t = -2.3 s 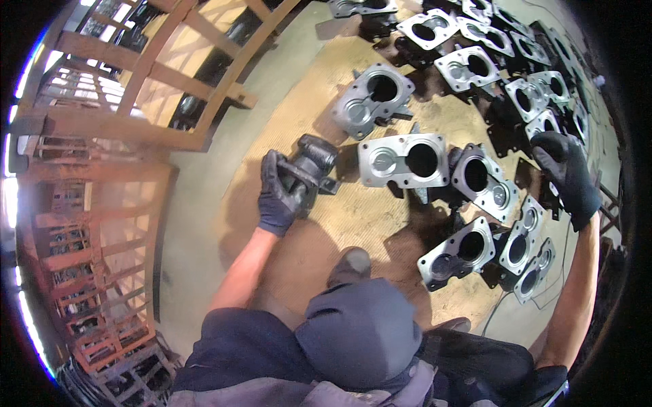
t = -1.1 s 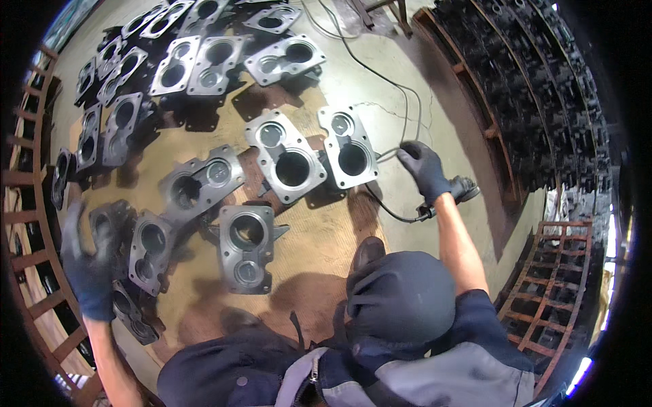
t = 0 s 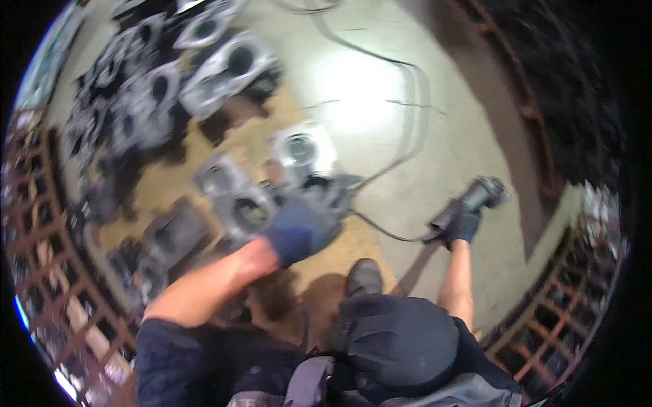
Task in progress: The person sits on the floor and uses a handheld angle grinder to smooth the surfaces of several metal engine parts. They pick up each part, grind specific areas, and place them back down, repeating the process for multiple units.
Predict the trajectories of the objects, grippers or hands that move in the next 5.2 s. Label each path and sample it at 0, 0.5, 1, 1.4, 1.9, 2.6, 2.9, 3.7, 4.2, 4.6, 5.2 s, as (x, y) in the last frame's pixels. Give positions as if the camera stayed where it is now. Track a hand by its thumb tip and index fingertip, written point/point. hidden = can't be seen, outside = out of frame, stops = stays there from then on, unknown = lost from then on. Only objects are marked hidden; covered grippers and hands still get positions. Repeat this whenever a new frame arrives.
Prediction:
corded angle grinder with red brush: (470, 202) (502, 184) (459, 151) (482, 156) (459, 155) (434, 178) (418, 188) (393, 209) (364, 225) (346, 169) (326, 145)
left hand: (339, 224)/(346, 191) (460, 249)/(460, 208) (463, 227)/(462, 195) (481, 246)/(476, 218) (476, 249)/(477, 232) (472, 234)/(470, 208) (468, 249)/(468, 231) (460, 251)/(459, 229) (441, 251)/(439, 229) (431, 202)/(427, 180) (423, 181)/(415, 158)
right hand: (469, 198)/(467, 200) (489, 184)/(500, 178) (486, 157)/(464, 138) (488, 146)/(461, 135) (483, 154)/(459, 140) (424, 204)/(434, 167) (414, 212)/(421, 184) (406, 237)/(407, 204) (381, 250)/(377, 217) (366, 197)/(366, 168) (350, 181)/(347, 148)

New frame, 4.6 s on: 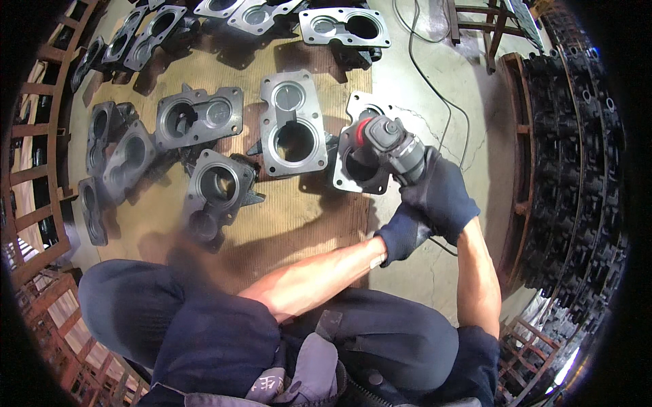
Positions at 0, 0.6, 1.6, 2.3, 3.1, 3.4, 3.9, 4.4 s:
corded angle grinder with red brush: (403, 158) (399, 132) (391, 126) (406, 128) (412, 171) (418, 140) (401, 220) (395, 216)
left hand: (439, 224)/(444, 206) (442, 205)/(443, 185) (435, 169)/(443, 160) (448, 184)/(454, 172) (438, 226)/(444, 213) (448, 200)/(453, 189) (421, 271)/(431, 257) (415, 262)/(421, 249)
right hand: (407, 187)/(415, 167) (403, 167)/(410, 145) (399, 151)/(409, 130) (420, 156)/(425, 137) (418, 199)/(427, 176) (422, 172)/(430, 152) (401, 246)/(413, 223) (389, 247)/(403, 228)

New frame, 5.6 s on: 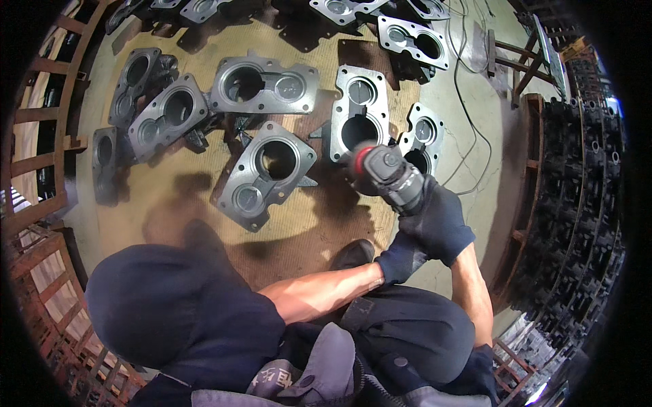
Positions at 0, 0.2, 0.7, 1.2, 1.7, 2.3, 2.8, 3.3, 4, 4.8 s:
corded angle grinder with red brush: (399, 183) (400, 182) (382, 170) (388, 158) (397, 82) (394, 88) (396, 87) (400, 99) (401, 88) (426, 129)
left hand: (442, 243)/(445, 225) (437, 244)/(443, 227) (428, 222)/(433, 205) (424, 207)/(429, 191) (440, 153)/(446, 145) (437, 144)/(444, 138) (435, 143)/(444, 136) (444, 146)/(450, 135) (452, 156)/(452, 141) (454, 181)/(459, 169)
right hand: (409, 215)/(418, 191) (407, 216)/(418, 190) (393, 199)/(403, 174) (392, 186)/(401, 162) (403, 113)/(412, 92) (403, 118)/(411, 97) (409, 114)/(414, 92) (403, 125)/(413, 103) (410, 117)/(420, 96) (423, 156)/(433, 138)

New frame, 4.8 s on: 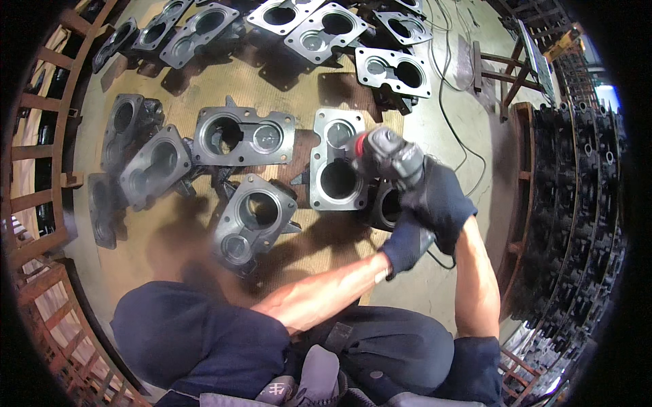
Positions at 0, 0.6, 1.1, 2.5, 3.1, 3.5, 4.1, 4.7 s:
corded angle grinder with red brush: (402, 164) (388, 160) (394, 160) (392, 210) (319, 146) (266, 138) (348, 140) (341, 148)
left hand: (433, 211)/(438, 198) (426, 213)/(432, 199) (428, 221)/(437, 207) (427, 271)/(428, 249) (380, 181)/(385, 164) (363, 187)/(361, 162) (396, 195)/(397, 173) (406, 227)/(395, 198)
right hand: (398, 195)/(409, 173) (391, 198)/(402, 171) (396, 202)/(404, 177) (389, 248)/(398, 223) (325, 184)/(330, 153) (295, 164)/(289, 132) (335, 185)/(349, 141) (323, 193)/(345, 147)

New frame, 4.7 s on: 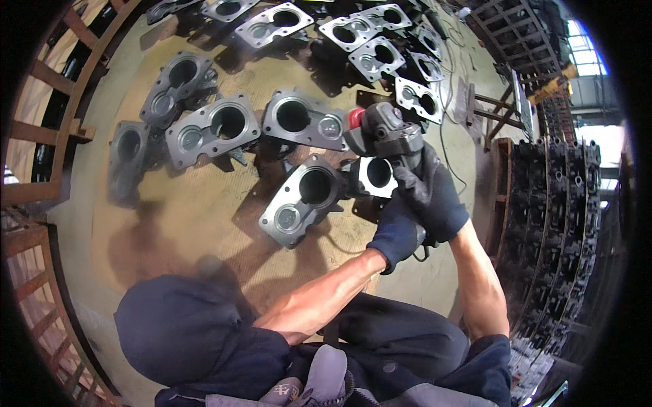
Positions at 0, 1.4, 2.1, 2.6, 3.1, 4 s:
corded angle grinder with red brush: (398, 146) (395, 144) (389, 166) (382, 164) (381, 160) (388, 164)
left hand: (432, 210)/(423, 191) (424, 216)/(420, 194) (424, 206)/(425, 195) (418, 200)/(420, 188) (422, 199)/(421, 188) (412, 196)/(420, 186)
right hand: (397, 169)/(407, 144) (403, 180)/(400, 165) (400, 192)/(399, 175) (392, 191)/(396, 171) (388, 188)/(394, 166) (395, 191)/(401, 169)

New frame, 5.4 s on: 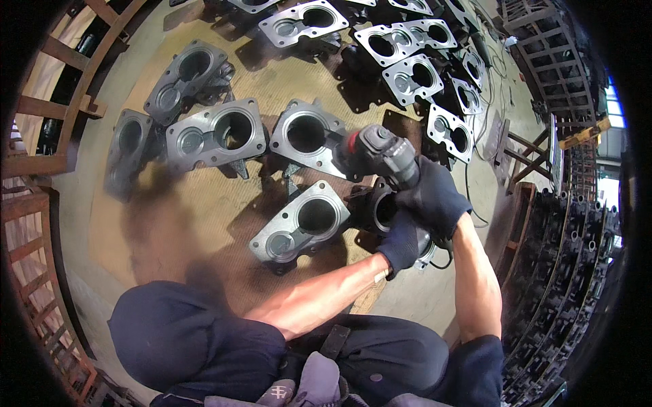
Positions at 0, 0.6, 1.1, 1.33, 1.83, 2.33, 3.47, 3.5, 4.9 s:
corded angle grinder with red brush: (394, 160) (401, 157) (376, 139) (385, 144) (380, 131) (349, 111) (350, 114) (350, 115) (357, 169)
left hand: (427, 213)/(435, 201) (428, 207)/(438, 197) (418, 189)/(425, 179) (423, 195)/(429, 180) (418, 183)/(422, 170) (387, 153)/(394, 143) (387, 158)/(400, 149) (385, 161)/(398, 152) (403, 225)/(405, 207)
right hand: (400, 196)/(408, 173) (404, 191)/(410, 169) (384, 173)/(392, 147) (391, 177)/(401, 152) (381, 167)/(391, 142) (354, 146)/(364, 118) (350, 148)/(360, 119) (348, 153)/(357, 124) (356, 202)/(369, 173)

